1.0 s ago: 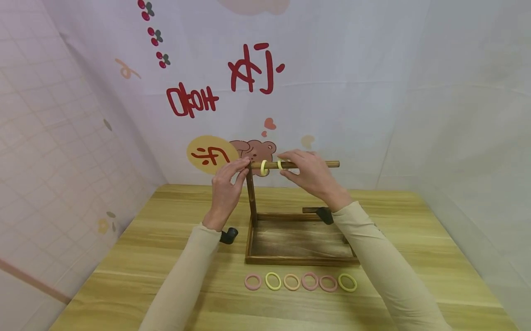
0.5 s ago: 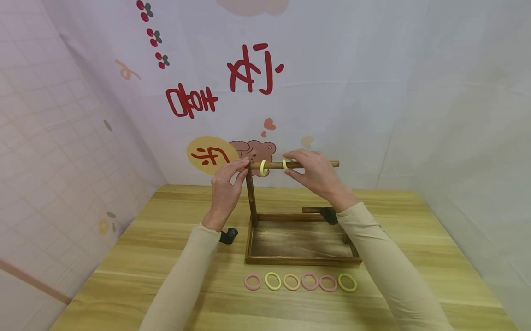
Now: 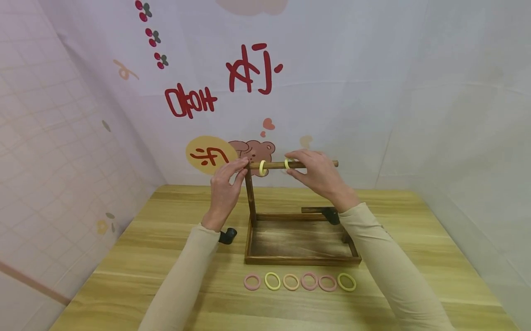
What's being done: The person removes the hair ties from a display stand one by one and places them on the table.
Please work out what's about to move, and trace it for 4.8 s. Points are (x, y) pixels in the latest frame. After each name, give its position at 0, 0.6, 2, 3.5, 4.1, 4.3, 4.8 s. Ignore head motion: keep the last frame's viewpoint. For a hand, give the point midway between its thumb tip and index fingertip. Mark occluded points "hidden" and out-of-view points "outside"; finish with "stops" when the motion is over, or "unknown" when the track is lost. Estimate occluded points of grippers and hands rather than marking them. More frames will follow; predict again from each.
yellow hair tie: (287, 165) (291, 164) (301, 164) (309, 163) (313, 163) (314, 163) (318, 163)
right hand: (286, 165) (291, 165) (301, 165) (309, 164) (312, 164) (314, 165) (319, 165)

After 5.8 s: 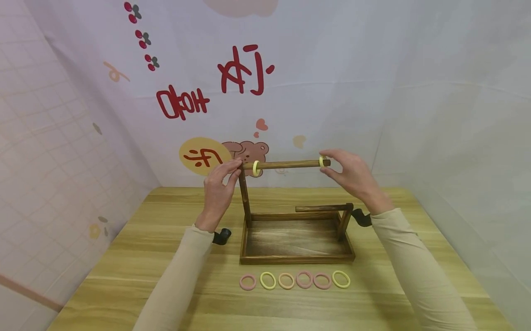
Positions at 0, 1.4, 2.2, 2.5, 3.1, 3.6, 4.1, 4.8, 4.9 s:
yellow hair tie: (322, 162) (352, 179) (364, 205) (366, 212) (366, 238) (362, 255) (362, 270) (360, 277) (360, 277)
right hand: (322, 163) (353, 182) (365, 207) (367, 214) (367, 241) (363, 258) (360, 273) (359, 280) (359, 280)

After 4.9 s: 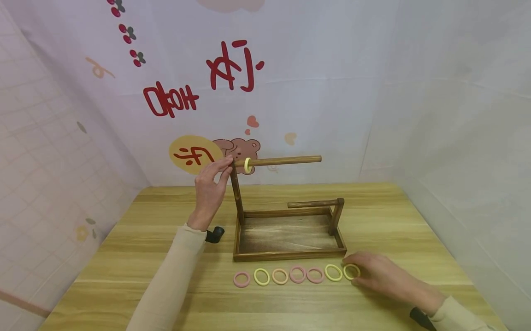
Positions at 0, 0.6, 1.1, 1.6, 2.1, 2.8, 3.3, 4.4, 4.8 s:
right hand: (351, 274) (350, 251) (338, 230) (319, 211) (296, 195) (271, 177) (256, 168) (244, 165) (244, 165)

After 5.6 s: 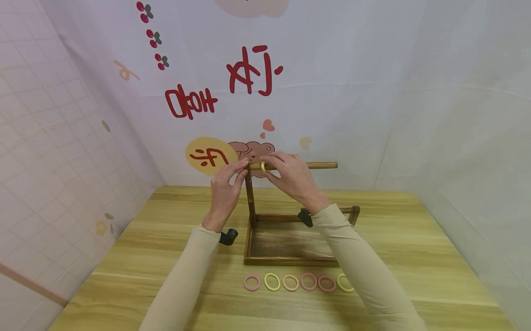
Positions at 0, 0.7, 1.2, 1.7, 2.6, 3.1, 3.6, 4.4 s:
yellow hair tie: (263, 167) (267, 167) (271, 167) (274, 167) (281, 167) (283, 166) (286, 166) (293, 165)
right hand: (263, 167) (266, 167) (270, 166) (274, 167) (281, 167) (283, 166) (286, 166) (293, 165)

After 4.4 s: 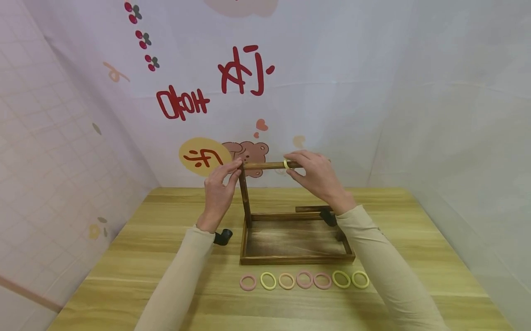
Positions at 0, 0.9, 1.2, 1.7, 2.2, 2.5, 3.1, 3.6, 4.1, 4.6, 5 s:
yellow hair tie: (286, 165) (293, 165) (296, 165) (301, 165) (303, 165) (305, 164) (308, 164) (311, 164) (316, 163) (319, 163) (323, 163)
right hand: (286, 165) (293, 165) (296, 165) (301, 164) (303, 165) (305, 165) (309, 165) (311, 164) (316, 164) (320, 163) (324, 163)

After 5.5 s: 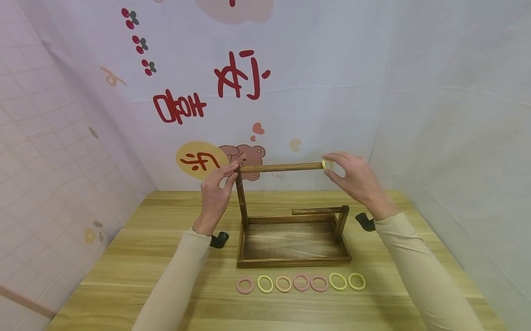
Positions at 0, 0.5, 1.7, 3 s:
yellow hair tie: (325, 165) (336, 170) (360, 198) (376, 258)
right hand: (325, 165) (335, 170) (360, 200) (374, 260)

